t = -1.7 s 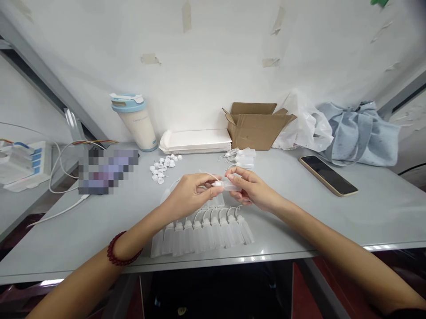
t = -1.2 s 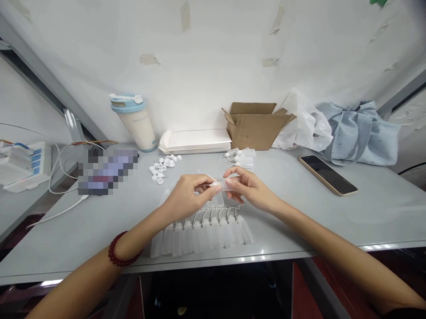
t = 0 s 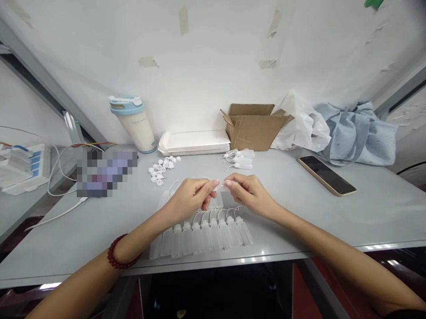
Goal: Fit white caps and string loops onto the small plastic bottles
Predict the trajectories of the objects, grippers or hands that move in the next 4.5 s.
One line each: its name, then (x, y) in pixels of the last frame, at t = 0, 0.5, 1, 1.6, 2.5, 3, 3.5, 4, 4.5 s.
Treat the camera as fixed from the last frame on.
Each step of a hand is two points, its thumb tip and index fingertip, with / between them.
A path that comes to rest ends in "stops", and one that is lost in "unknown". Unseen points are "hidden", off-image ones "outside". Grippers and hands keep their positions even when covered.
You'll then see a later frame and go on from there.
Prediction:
small translucent plastic bottle: (224, 187) (228, 189) (230, 190) (255, 149) (246, 152) stops
small translucent plastic bottle: (219, 200) (219, 200) (219, 200) (219, 200) (219, 198) (224, 182) (213, 190) stops
small white cap: (216, 187) (218, 189) (219, 190) (247, 145) hidden hidden hidden hidden hidden
small white cap: hidden hidden hidden hidden hidden (173, 168) (208, 179) (213, 181) (213, 182)
left hand: (219, 182)/(210, 204) (222, 191)/(214, 198) (224, 197)/(215, 196) (163, 166)/(164, 169) (161, 181)/(163, 182) (172, 175)/(174, 175) (210, 182)/(210, 181) (215, 183)/(215, 181) (214, 184)/(218, 184)
right hand: (225, 181)/(227, 192) (225, 179)/(241, 192) (225, 181)/(235, 198) (253, 150)/(250, 147) (223, 197)/(218, 202) (226, 189)/(223, 191) (221, 201)/(220, 205) (222, 203)/(223, 206) (224, 200)/(225, 204)

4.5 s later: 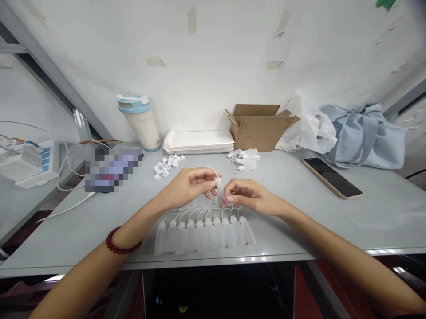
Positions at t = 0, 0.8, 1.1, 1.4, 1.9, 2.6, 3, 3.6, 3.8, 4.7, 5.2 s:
small translucent plastic bottle: (220, 189) (223, 190) (227, 187) (229, 186) (225, 181) (226, 181) (227, 181) (226, 184) (228, 184) (226, 187) (231, 187)
left hand: (218, 183)/(222, 183) (221, 184)/(219, 186) (220, 185)/(221, 181) (221, 186)/(224, 184) (220, 180)/(218, 180) (220, 179)/(218, 191) (219, 183)/(221, 186) (222, 181)/(214, 198) (223, 186)/(221, 192) (221, 184)/(216, 198) (225, 194)/(217, 198)
right hand: (228, 198)/(229, 203) (229, 193)/(233, 194) (230, 181)/(240, 183) (230, 178)/(239, 182) (225, 188)/(229, 178) (231, 182)/(227, 181) (233, 176)/(232, 185) (232, 182)/(227, 184) (233, 179)/(231, 188) (230, 181)/(227, 190) (231, 178)/(242, 191)

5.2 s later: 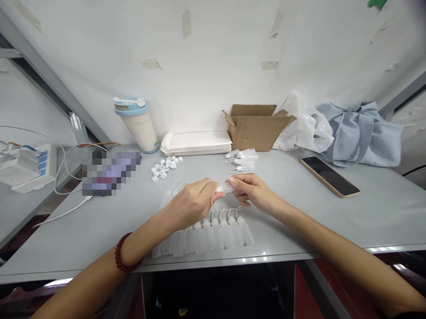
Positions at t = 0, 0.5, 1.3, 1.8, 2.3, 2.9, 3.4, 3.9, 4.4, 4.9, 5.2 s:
small translucent plastic bottle: (227, 188) (249, 152) (252, 180) stops
small translucent plastic bottle: (210, 201) (210, 201) (210, 201) (214, 195) (226, 181) (217, 187) (219, 187) (224, 186) (224, 187) (230, 189) (225, 186)
small white cap: (219, 189) (240, 149) (244, 180) (244, 180) hidden hidden hidden hidden hidden hidden hidden
small white cap: hidden hidden hidden hidden (186, 167) (212, 179) (212, 185) stops
left hand: (222, 195)/(214, 200) (171, 170)/(174, 165) (168, 173)/(173, 172) (170, 175)/(176, 174) (189, 169)/(187, 171) (213, 181)/(215, 181) (215, 184)/(212, 193) (217, 185)/(221, 186) (217, 188)/(222, 187) (219, 189)/(221, 189) (219, 186)/(216, 191)
right hand: (227, 179)/(240, 192) (250, 154)/(247, 147) (223, 197)/(213, 190) (216, 206)/(210, 201) (225, 187)/(222, 186) (225, 195)/(229, 198) (225, 184)/(229, 186) (229, 179)/(232, 181) (228, 179)/(232, 181) (228, 179)/(232, 181) (225, 185)/(227, 182)

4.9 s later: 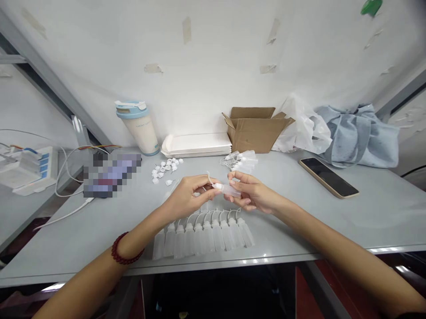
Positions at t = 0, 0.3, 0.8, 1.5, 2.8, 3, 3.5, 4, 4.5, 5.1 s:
small translucent plastic bottle: (230, 191) (226, 188) (227, 189) (224, 191) (226, 192) (226, 191) (245, 160) (246, 162) (246, 162) hidden
small translucent plastic bottle: (203, 203) (203, 203) (203, 203) (203, 203) (203, 203) (203, 203) (203, 203) (203, 203) (208, 198) (216, 185)
small white cap: (218, 186) (215, 185) (218, 188) (218, 190) (220, 193) (219, 192) (237, 158) hidden hidden hidden
small white cap: hidden hidden hidden hidden hidden hidden hidden hidden (172, 180) (207, 174)
left hand: (220, 191)/(222, 190) (220, 188)/(217, 193) (220, 192)/(223, 188) (221, 190)/(217, 201) (220, 197)/(216, 202) (221, 197)/(217, 199) (160, 177)/(167, 175) unknown
right hand: (228, 181)/(232, 183) (225, 186)/(227, 184) (226, 181)/(235, 193) (224, 188)/(226, 193) (226, 185)/(239, 195) (226, 185)/(241, 194) (244, 163)/(240, 157) (224, 192)/(212, 184) (212, 207)/(204, 205) (220, 197)/(215, 198)

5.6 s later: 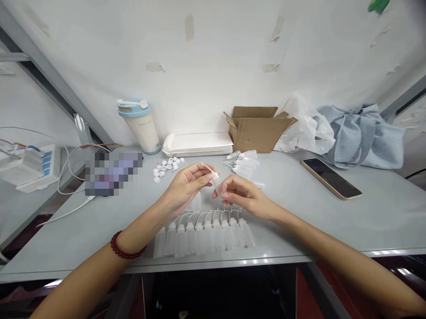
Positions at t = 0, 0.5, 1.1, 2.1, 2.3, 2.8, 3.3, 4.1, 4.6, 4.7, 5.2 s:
small translucent plastic bottle: (218, 185) (220, 191) (224, 194) (224, 194) (224, 197) (225, 195) (226, 191) (228, 188) (226, 191) (227, 185) (227, 184)
small white cap: (214, 176) (214, 181) (215, 183) (217, 184) (217, 185) (216, 186) (216, 186) (218, 185) (218, 190) (216, 185) (217, 184)
left hand: (214, 175)/(215, 171) (217, 179)/(215, 179) (217, 182)/(215, 177) (220, 188)/(219, 179) (217, 190)/(219, 178) (217, 185)/(218, 188) (216, 181)/(214, 193) (222, 190)/(223, 187) (224, 189)/(220, 197) (221, 187)/(216, 198) (221, 187)/(221, 195)
right hand: (224, 195)/(225, 196) (225, 195)/(231, 194) (229, 196)/(235, 192) (224, 196)/(223, 205) (225, 196)/(218, 208) (227, 192)/(219, 205) (227, 187)/(223, 201) (228, 181)/(240, 197) (227, 184)/(236, 195) (224, 188)/(227, 190) (229, 185)/(227, 189)

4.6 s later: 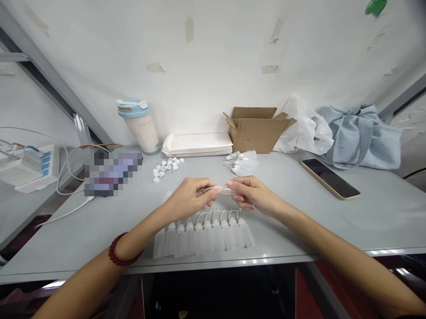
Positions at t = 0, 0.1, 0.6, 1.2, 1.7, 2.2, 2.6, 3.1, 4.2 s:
small translucent plastic bottle: (226, 191) (227, 185) (227, 184) (229, 189) (232, 177) (252, 159) stops
small translucent plastic bottle: (247, 234) (247, 234) (247, 234) (247, 234) (247, 234) (247, 234) (247, 234) (248, 228) (228, 190)
small white cap: (218, 190) (216, 185) (216, 184) (221, 191) (223, 175) (242, 156) hidden hidden hidden
small white cap: hidden hidden hidden hidden hidden hidden hidden (191, 170) (218, 189)
left hand: (223, 189)/(219, 197) (221, 187)/(215, 198) (221, 187)/(220, 195) (220, 196)/(217, 204) (208, 182)/(212, 178) (175, 169)/(180, 165) (177, 170)/(179, 170) (195, 171)/(191, 171) (221, 189)/(221, 191)
right hand: (226, 184)/(236, 195) (224, 188)/(227, 190) (228, 185)/(226, 189) (230, 183)/(243, 195) (235, 171)/(237, 179) (250, 159)/(247, 153) (244, 199)/(260, 208) (248, 226)/(269, 230) (225, 193)/(226, 189)

